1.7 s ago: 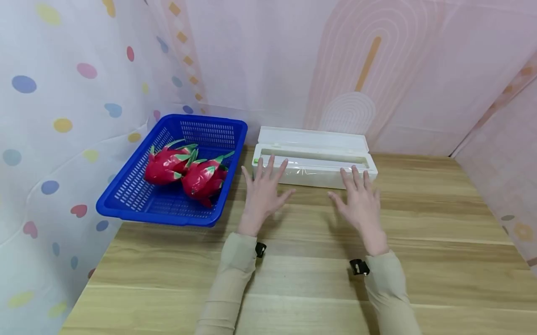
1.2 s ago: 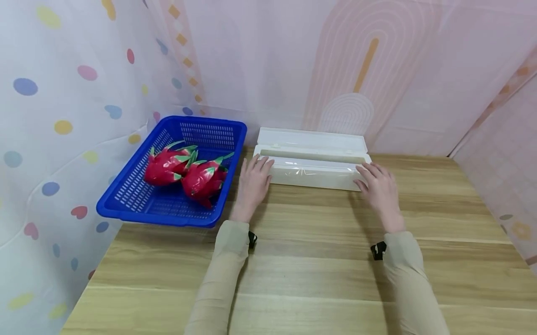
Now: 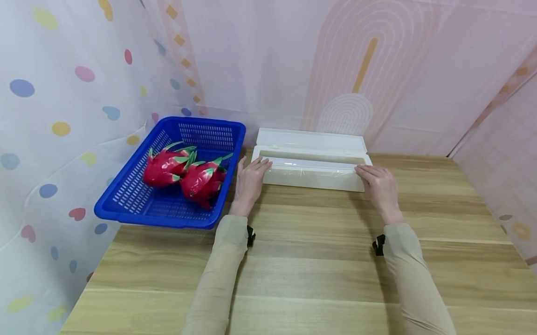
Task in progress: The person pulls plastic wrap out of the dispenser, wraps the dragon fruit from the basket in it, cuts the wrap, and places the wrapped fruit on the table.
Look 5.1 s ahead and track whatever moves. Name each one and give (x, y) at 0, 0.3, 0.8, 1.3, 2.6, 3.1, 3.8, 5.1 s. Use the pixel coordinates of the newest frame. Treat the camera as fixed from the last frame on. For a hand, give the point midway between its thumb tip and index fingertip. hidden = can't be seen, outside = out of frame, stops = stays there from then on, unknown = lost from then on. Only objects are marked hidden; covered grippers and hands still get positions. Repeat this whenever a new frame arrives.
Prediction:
clear plastic wrap sheet: (313, 170) (314, 169) (315, 167) (314, 163) (316, 158) (317, 155) (318, 151) (319, 144)
left hand: (255, 165) (255, 163) (255, 161) (256, 156) (255, 146) (255, 141) (253, 135) (251, 120)
right hand: (344, 170) (348, 168) (348, 164) (348, 161) (355, 153) (357, 148) (363, 142) (371, 127)

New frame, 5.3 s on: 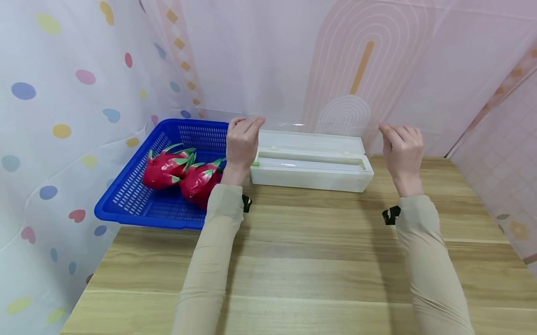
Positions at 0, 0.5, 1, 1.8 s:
left hand: (250, 119) (249, 114) (248, 110) (248, 104)
right hand: (368, 126) (371, 120) (374, 116) (379, 109)

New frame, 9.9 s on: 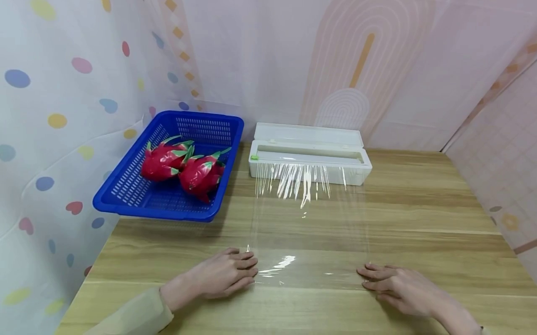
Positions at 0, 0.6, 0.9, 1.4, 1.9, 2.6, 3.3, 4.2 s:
left hand: (244, 276) (245, 276) (244, 273) (242, 274) (240, 277) (238, 276) (233, 271) (200, 145)
right hand: (355, 289) (351, 282) (351, 282) (355, 284) (364, 279) (342, 261) (345, 268) (344, 270)

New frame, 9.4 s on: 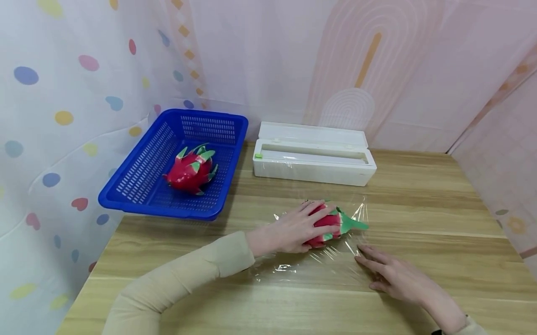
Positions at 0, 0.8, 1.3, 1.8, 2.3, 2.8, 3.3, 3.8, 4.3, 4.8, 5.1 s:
clear plastic wrap sheet: (309, 254) (310, 256) (310, 256) (310, 256) (310, 256) (294, 220) (294, 218) (302, 207) (308, 202) stops
right hand: (347, 271) (348, 263) (349, 265) (354, 251) (354, 248) (358, 257) (358, 257) (360, 243) (351, 225) (335, 222) (333, 221)

